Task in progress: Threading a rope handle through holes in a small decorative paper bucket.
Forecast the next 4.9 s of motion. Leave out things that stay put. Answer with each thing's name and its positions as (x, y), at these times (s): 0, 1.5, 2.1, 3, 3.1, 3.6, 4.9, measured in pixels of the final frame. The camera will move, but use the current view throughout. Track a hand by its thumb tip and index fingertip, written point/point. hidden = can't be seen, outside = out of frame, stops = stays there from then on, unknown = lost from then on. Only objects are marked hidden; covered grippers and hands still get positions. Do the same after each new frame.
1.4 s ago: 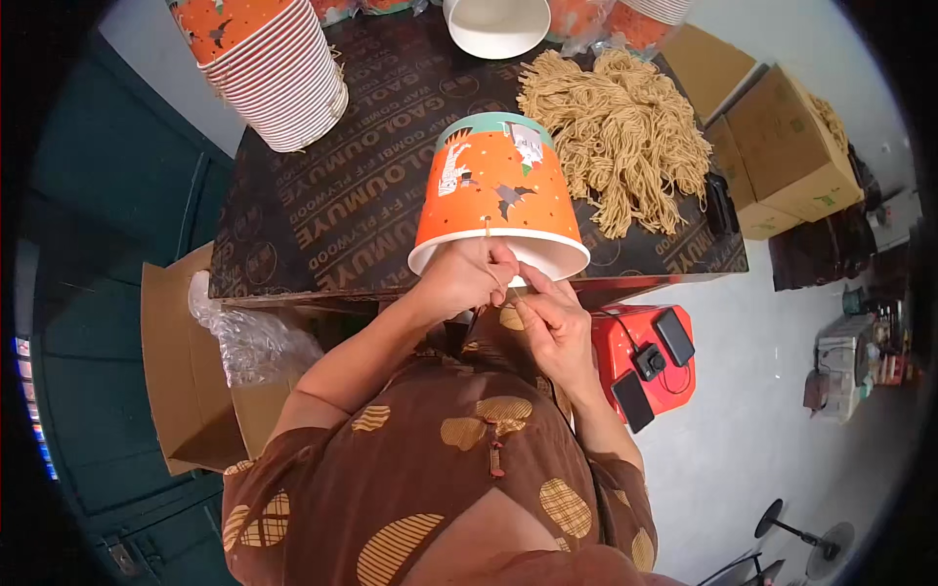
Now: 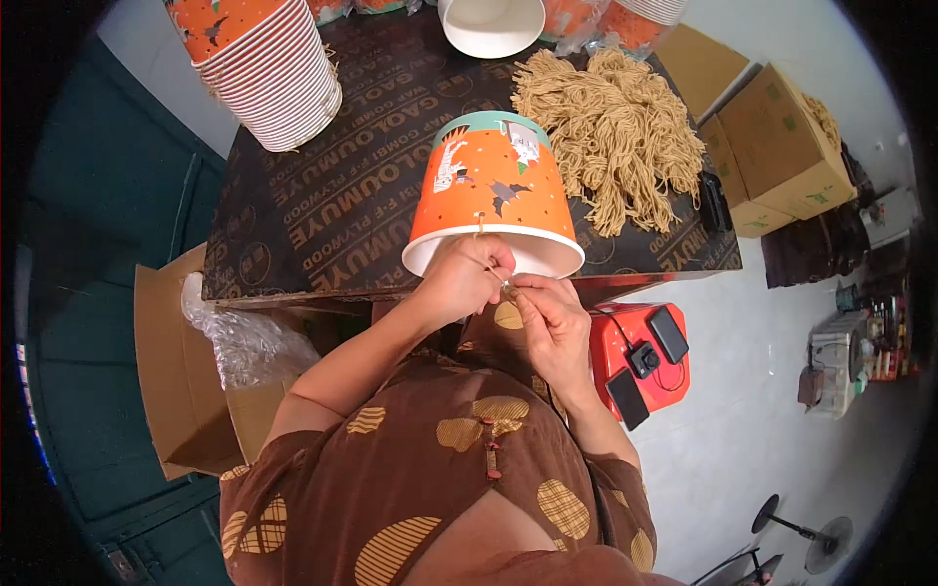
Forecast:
tan rope handle: (488, 268) (495, 277) (489, 275) (498, 274) (494, 275) (506, 288) (491, 290)
right hand: (519, 299)/(514, 293) (537, 279)/(527, 277) (517, 293)/(525, 277) (518, 279)/(522, 275) (518, 282)/(524, 277) (513, 328)/(517, 326) (526, 275)/(521, 280)

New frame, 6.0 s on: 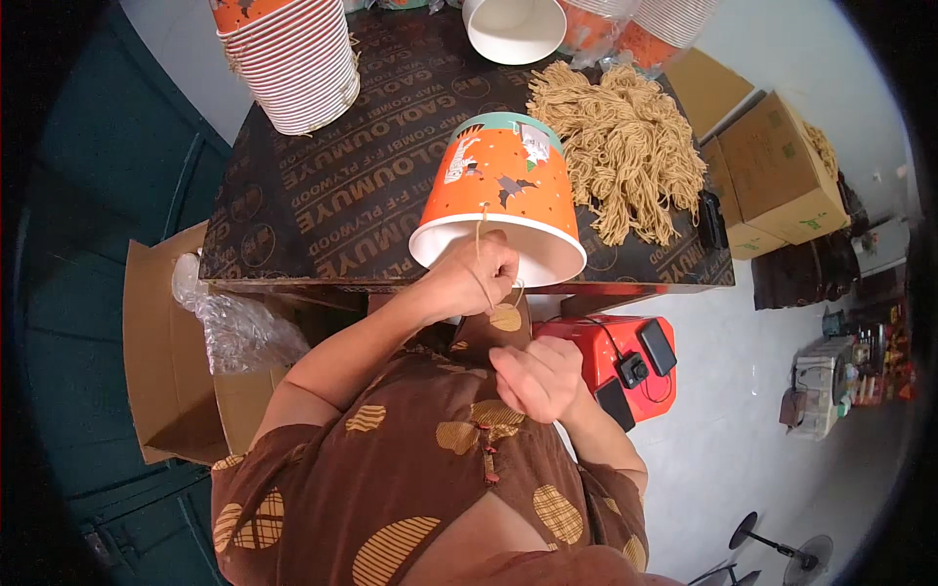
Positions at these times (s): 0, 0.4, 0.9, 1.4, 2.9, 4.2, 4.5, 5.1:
right hand: (509, 349)/(501, 342) (522, 304)/(527, 293) (515, 288)/(522, 278) stops

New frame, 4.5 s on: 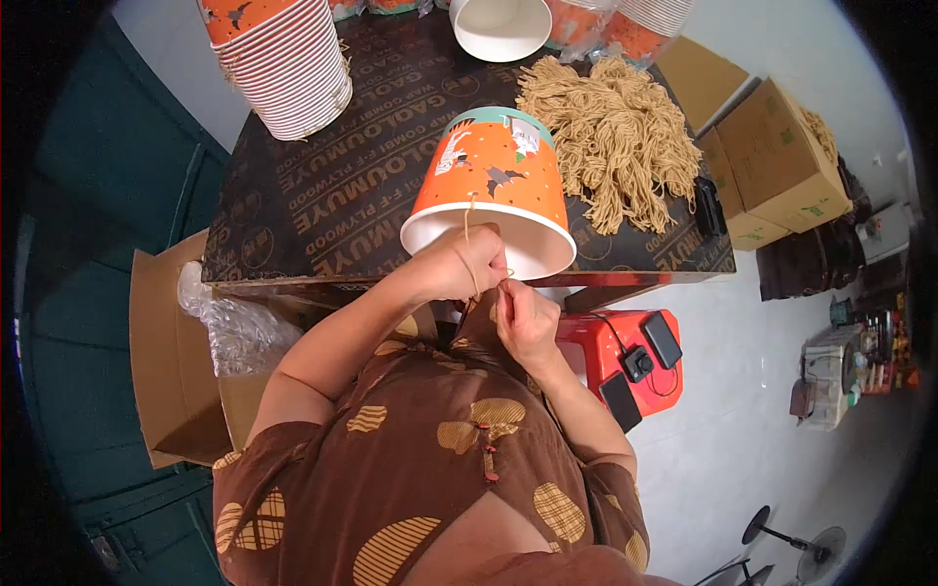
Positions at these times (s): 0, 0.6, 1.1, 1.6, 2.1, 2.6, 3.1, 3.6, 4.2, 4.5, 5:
orange decorated paper bucket: (488, 190) (491, 188) (490, 188) (485, 184) (482, 178) (486, 181) (487, 180) (487, 179) (490, 177) (500, 176) (489, 172)
tan rope handle: (473, 278) (473, 278) (474, 280) (480, 270) (474, 263) (476, 265) (475, 264) (475, 263) (478, 261) (489, 259) (480, 260)
left hand: (496, 272)/(492, 272) (498, 271)/(490, 277) (496, 269)/(493, 275) (508, 262)/(501, 269) (518, 248)/(512, 257) (517, 247)/(511, 258) (515, 253)/(513, 260) (511, 253)/(508, 261) (511, 250)/(511, 258) (521, 250)/(521, 257) (506, 251)/(508, 254)
right hand: (500, 289)/(506, 285) (507, 283)/(514, 274) (515, 286)/(523, 271) (516, 282)/(520, 278) (527, 276)/(535, 270) (507, 293)/(508, 288) (525, 271)/(524, 271) (521, 269)/(519, 272) (519, 268)/(518, 262) (529, 265)/(527, 260) (521, 259)/(517, 256)

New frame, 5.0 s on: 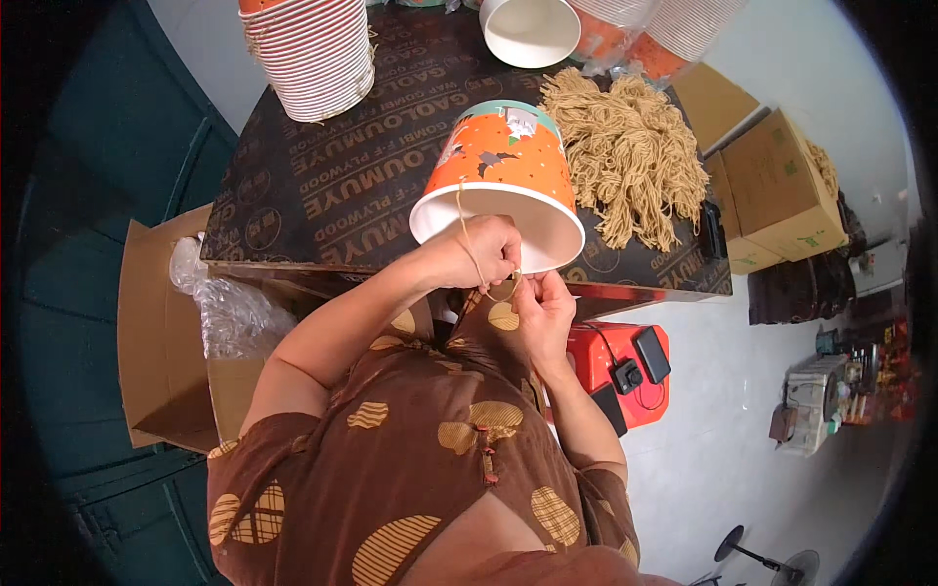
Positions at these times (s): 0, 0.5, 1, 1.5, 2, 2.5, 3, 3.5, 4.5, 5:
orange decorated paper bucket: (497, 185) (496, 184) (518, 183) (511, 179) (503, 178) (501, 178) (500, 179) (501, 180) (502, 173) (514, 176)
tan rope handle: (479, 272) (478, 273) (503, 269) (490, 266) (479, 265) (474, 267) (474, 272) (460, 287) (453, 286) (456, 296)
left hand: (507, 266)/(508, 269) (505, 262)/(507, 260) (534, 260)/(532, 258) (523, 263)/(518, 260) (513, 259)/(512, 255) (507, 260)/(505, 255) (510, 263)/(510, 256) (515, 269)/(519, 262) (521, 263)/(522, 252) (515, 264)/(522, 253)
right hand: (520, 275)/(517, 272) (518, 274)/(515, 269) (542, 269)/(538, 269) (534, 266)/(530, 267) (526, 265)/(524, 257) (523, 265)/(520, 263) (521, 269)/(518, 265) (533, 284)/(534, 281) (541, 270)/(547, 259) (530, 270)/(536, 261)

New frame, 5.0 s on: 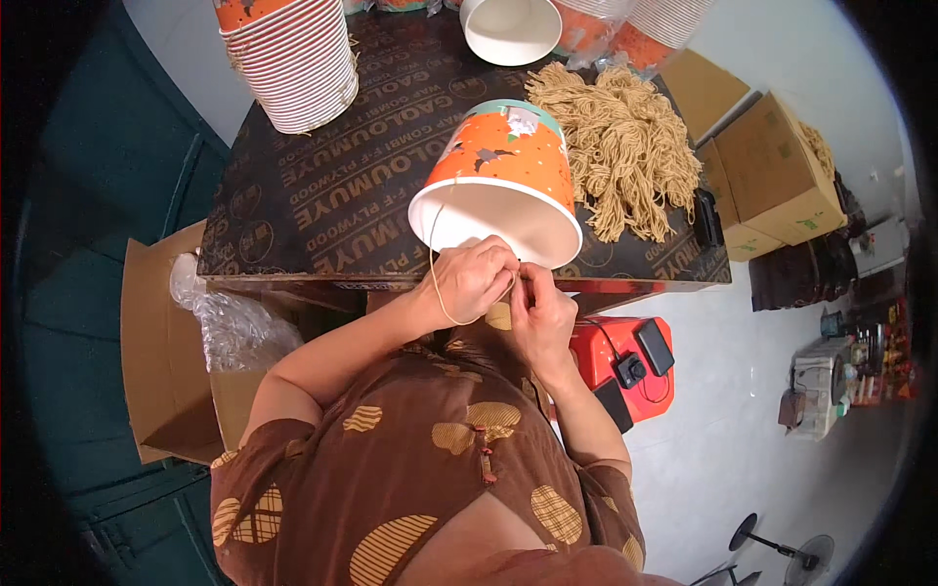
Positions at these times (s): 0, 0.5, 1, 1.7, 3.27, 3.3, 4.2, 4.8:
orange decorated paper bucket: (497, 185) (521, 188) (509, 186) (515, 190) (521, 188) (521, 188) (506, 191) (507, 192)
tan rope handle: (444, 308) (469, 297) (462, 282) (461, 288) (477, 277) stops
right hand: (517, 278)/(522, 269) (520, 279)/(524, 273) (519, 292)/(526, 286) (524, 292)/(526, 280) (538, 282)/(538, 276) (540, 281)/(539, 276) (536, 286)/(541, 266) (522, 283)/(526, 276)

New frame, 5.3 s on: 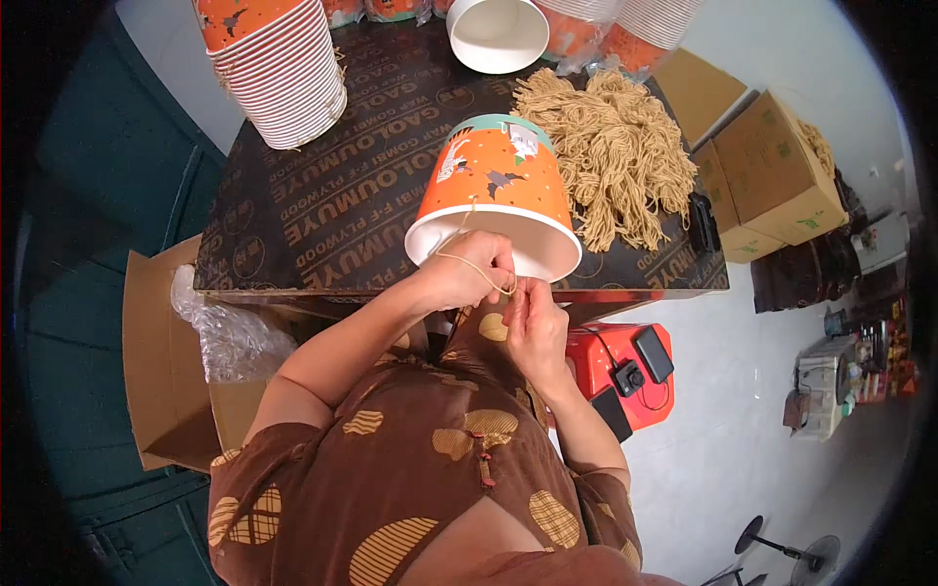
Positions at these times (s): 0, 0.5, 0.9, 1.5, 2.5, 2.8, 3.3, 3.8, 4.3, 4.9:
orange decorated paper bucket: (494, 195) (493, 195) (484, 196) (489, 205) (483, 204) (484, 204) (486, 201) (479, 203) (469, 202) (477, 202)
tan rope handle: (472, 264) (464, 275) (454, 286) (431, 320) (434, 326) (432, 326) (428, 319) (431, 316) (436, 309) (440, 293)
left hand: (507, 278)/(501, 281) (504, 283)/(498, 281) (496, 288)/(496, 286) (493, 295)/(502, 289) (489, 301)/(495, 290) (486, 302)/(494, 289) (483, 286)/(489, 280) (482, 280)/(484, 276) stops
right hand: (516, 289)/(519, 288) (523, 291)/(526, 273) (520, 293)/(522, 277) (519, 295)/(521, 287) (518, 302)/(511, 271) (511, 299)/(506, 277) (512, 297)/(515, 290) (510, 311)/(511, 305) (511, 309)/(513, 302) (516, 308)/(522, 302)

